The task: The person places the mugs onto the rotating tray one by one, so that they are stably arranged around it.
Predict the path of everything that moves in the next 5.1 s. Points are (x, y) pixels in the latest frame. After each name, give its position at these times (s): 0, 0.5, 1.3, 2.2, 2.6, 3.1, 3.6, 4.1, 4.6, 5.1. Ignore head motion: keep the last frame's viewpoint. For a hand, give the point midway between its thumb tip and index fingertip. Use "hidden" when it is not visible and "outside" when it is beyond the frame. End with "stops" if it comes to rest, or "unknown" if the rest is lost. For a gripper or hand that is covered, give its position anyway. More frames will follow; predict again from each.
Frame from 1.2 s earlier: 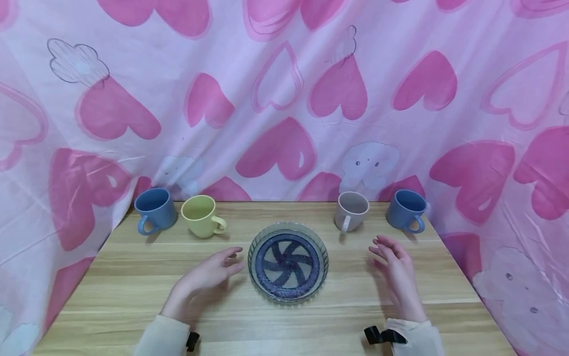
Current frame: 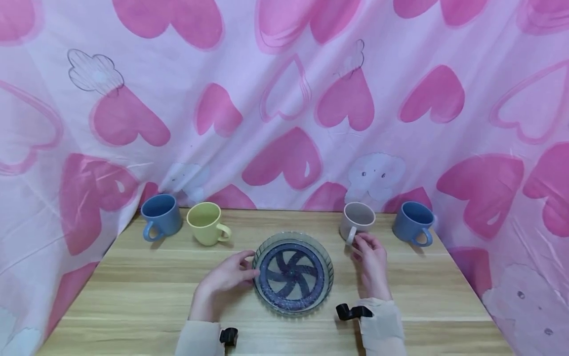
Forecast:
grey mug: (357, 222) (357, 222) (357, 220) (358, 220) (359, 220) (360, 220) (357, 217) (348, 213) (332, 211) (312, 217)
right hand: (358, 236) (356, 235) (349, 238) (351, 239) (357, 239) (358, 237) (357, 234) (352, 233) (341, 235) (326, 243)

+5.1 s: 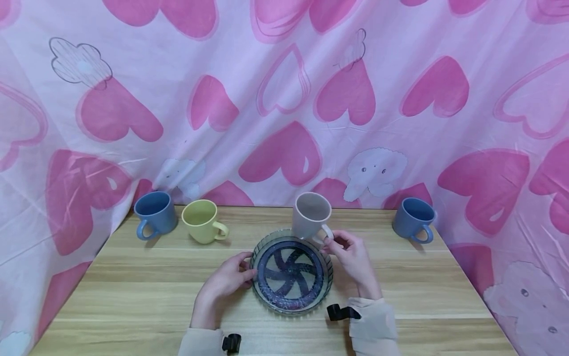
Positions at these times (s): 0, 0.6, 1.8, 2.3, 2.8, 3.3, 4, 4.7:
grey mug: (311, 216) (297, 228) (289, 232) stops
right hand: (326, 242) (316, 247) (317, 241) (318, 236) (318, 233) (318, 234) (318, 231) (333, 226)

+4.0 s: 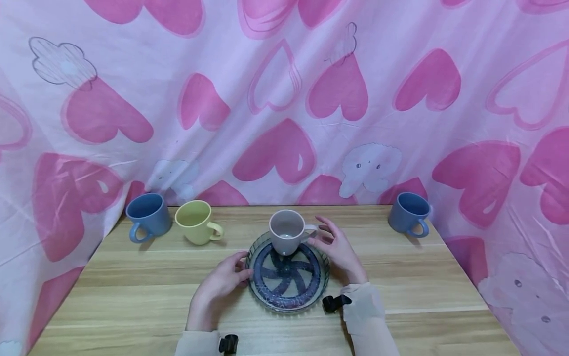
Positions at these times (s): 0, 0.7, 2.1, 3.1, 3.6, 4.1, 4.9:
right hand: (313, 229) (328, 223) (397, 229) (419, 230) (427, 229) (436, 228) (427, 226)

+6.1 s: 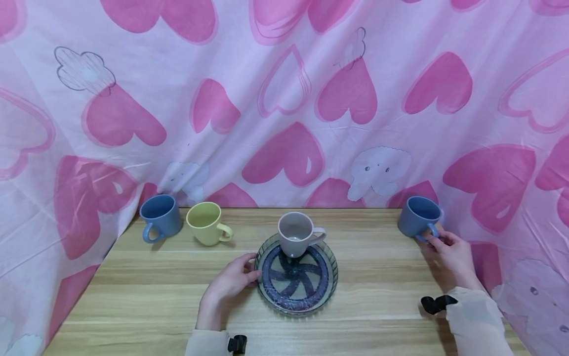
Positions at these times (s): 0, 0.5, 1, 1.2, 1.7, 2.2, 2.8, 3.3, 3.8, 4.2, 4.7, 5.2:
blue mug: (420, 218) (420, 218) (420, 217) (416, 218) (411, 215) (405, 217) (402, 215) (386, 218) (368, 225) (357, 234) (346, 240) (330, 245)
right hand: (434, 237) (433, 236) (433, 237) (434, 237) (432, 236) (425, 238) (421, 239) (404, 243) (387, 252) (376, 261) (365, 268) (350, 272)

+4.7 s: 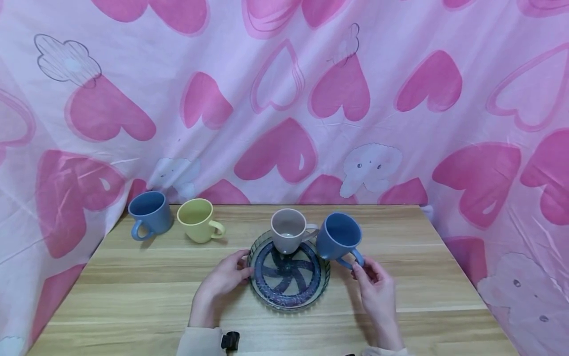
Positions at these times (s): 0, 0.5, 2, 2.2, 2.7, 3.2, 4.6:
blue mug: (339, 236) (323, 241) (311, 240) stops
right hand: (357, 264) (342, 268) (332, 258) (332, 255) (331, 252) (331, 250) (330, 259)

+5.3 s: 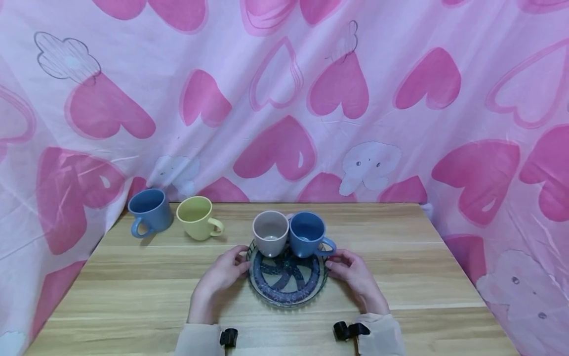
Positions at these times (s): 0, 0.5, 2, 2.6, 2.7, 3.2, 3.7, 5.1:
left hand: (250, 258) (251, 257) (221, 230) (223, 228) (222, 228) (211, 235) (198, 244) (186, 242)

